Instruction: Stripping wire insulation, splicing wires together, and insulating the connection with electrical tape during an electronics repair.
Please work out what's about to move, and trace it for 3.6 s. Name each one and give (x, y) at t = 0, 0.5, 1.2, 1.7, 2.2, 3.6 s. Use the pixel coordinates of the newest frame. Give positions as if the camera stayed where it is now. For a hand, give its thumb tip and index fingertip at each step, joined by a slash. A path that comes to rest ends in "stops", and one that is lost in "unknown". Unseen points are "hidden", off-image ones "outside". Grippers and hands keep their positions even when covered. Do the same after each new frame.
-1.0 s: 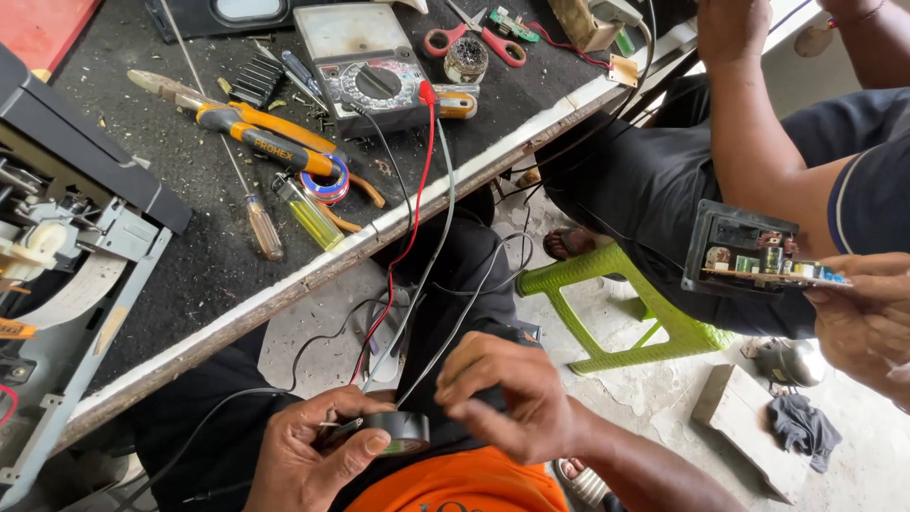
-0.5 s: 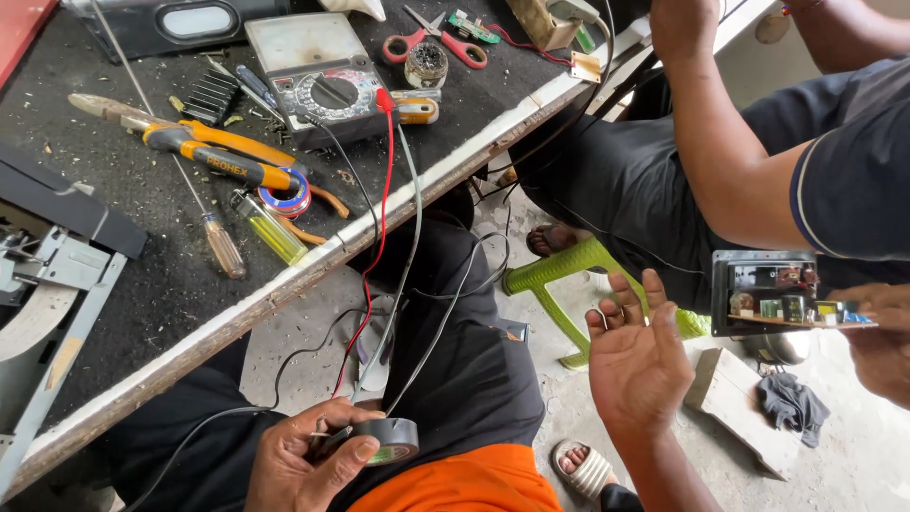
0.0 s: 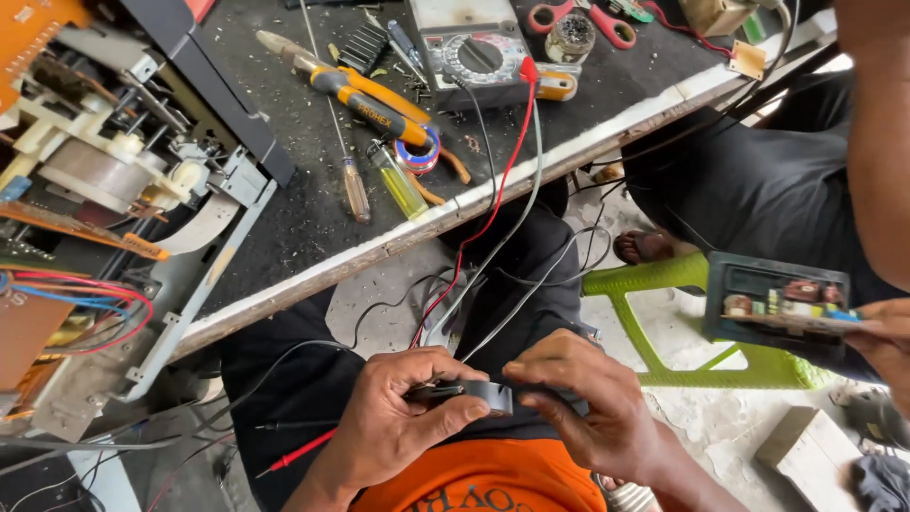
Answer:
black electrical tape roll: (483, 397) (478, 415) (463, 390) (462, 373) (438, 388) (435, 415)
spliced grey wires: (432, 341) (431, 354) (448, 351) (458, 337) (446, 354) (421, 347)
black amplifier panel with circuit board: (776, 304) (776, 304) (776, 304) (776, 304) (776, 304) (547, 299)
left hand: (482, 402)/(482, 386) (484, 422)/(483, 411) (438, 386)/(447, 373) (434, 379)/(445, 333) (438, 402)/(438, 381) (457, 406)/(450, 391)
right hand: (528, 394)/(512, 370) (515, 418)/(511, 410) (523, 388)/(519, 366) (491, 397)/(494, 360) (610, 370)/(603, 328) (556, 306)/(507, 327)

